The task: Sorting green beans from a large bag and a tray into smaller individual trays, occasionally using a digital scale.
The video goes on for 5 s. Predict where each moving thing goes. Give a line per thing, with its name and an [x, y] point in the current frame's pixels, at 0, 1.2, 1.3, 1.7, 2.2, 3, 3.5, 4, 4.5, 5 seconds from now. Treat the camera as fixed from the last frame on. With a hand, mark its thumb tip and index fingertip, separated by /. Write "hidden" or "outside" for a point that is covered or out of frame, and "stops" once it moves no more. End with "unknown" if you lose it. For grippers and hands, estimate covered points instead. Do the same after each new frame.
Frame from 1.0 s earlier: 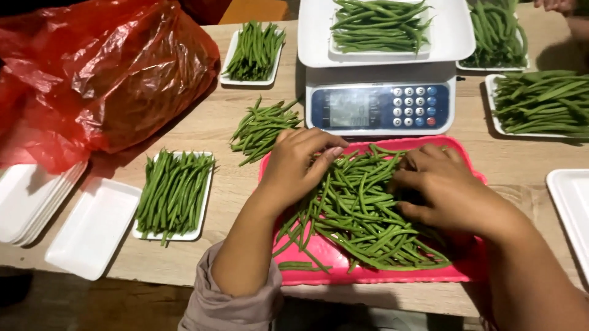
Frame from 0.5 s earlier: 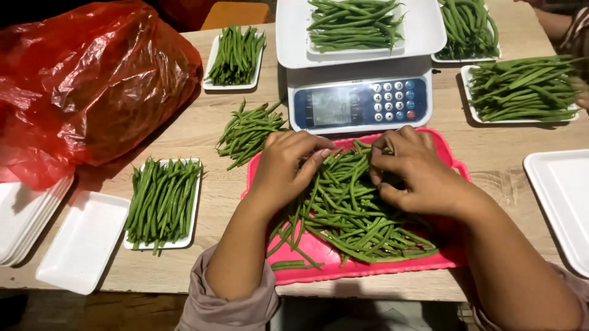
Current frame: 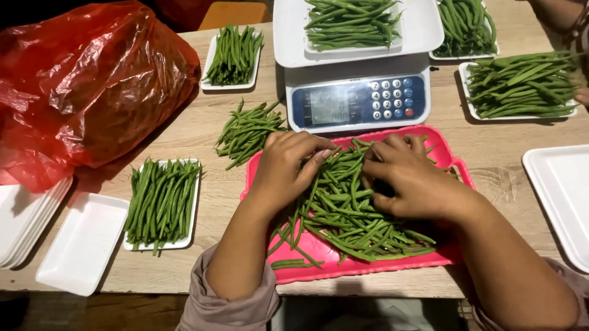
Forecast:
long thick green bean: hidden [346, 154] [346, 152] [341, 146] [288, 124] [288, 124] [288, 127] [288, 125] [287, 128] [289, 133]
left hand: [327, 153]/[332, 151] [331, 153]/[335, 144] [328, 149]/[332, 141] [328, 146]/[327, 136] [296, 127]/[298, 128] [288, 119]/[295, 121] [285, 116]/[294, 115] [287, 117]/[295, 118] [288, 120]/[294, 120] [292, 123]/[298, 123]
right hand: [375, 200]/[373, 187] [373, 158]/[360, 155] [373, 159]/[361, 155] [368, 176]/[360, 166] [397, 134]/[392, 129] [360, 175]/[348, 160] [373, 152]/[370, 149] [372, 170]/[368, 165] [375, 198]/[387, 192] [413, 167]/[417, 180]

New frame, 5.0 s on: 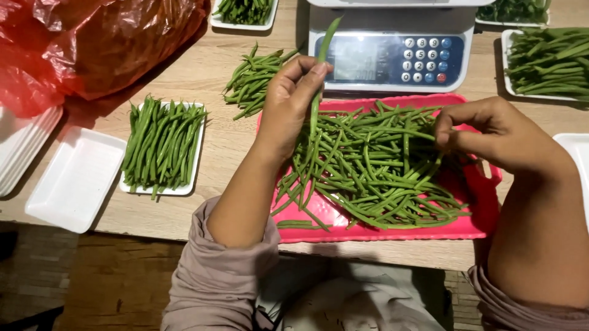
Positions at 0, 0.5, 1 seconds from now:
long thick green bean: [318, 81] [324, 93] [350, 125]
slender green bean: [405, 132] [388, 128] [363, 134]
left hand: [324, 68]/[330, 71] [333, 77]/[335, 79] [364, 122]/[357, 126]
right hand: [443, 138]/[445, 152] [422, 137]/[425, 152] [408, 123]/[403, 128]

